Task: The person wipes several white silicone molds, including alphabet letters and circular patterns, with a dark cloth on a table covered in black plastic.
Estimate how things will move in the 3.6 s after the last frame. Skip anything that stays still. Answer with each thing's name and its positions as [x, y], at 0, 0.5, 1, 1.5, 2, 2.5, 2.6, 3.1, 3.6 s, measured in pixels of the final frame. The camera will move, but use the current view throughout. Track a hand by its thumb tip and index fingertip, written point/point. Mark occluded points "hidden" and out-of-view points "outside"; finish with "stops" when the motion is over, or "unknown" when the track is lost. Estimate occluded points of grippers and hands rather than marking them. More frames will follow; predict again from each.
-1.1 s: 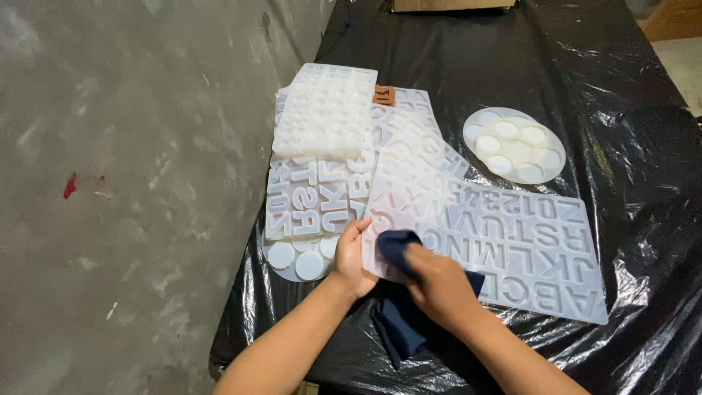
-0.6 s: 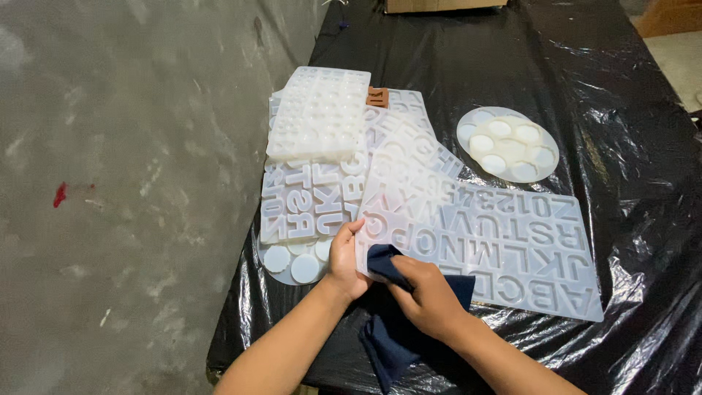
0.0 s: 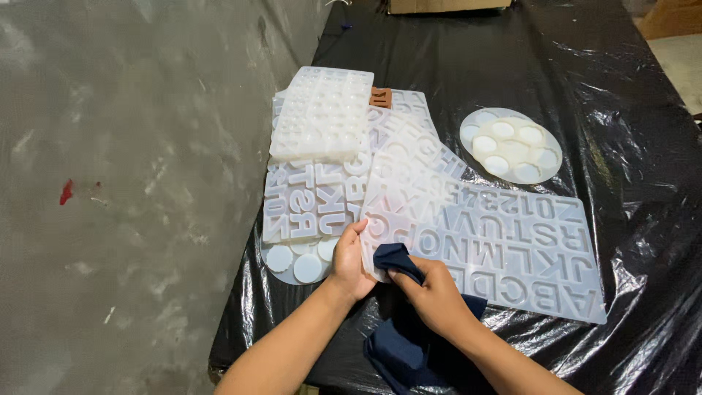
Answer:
dark navy cloth: [410, 318] [410, 318] [416, 315] [412, 319] [415, 318] [418, 312] [418, 308] [415, 318] [452, 303]
right hand: [392, 273]/[387, 279] [397, 274]/[393, 282] [408, 272]/[406, 270] [398, 287]/[403, 285] [394, 277]/[395, 287] [407, 265]/[415, 280] [407, 267]/[409, 274] [403, 289]/[414, 293] [452, 268]/[445, 265]

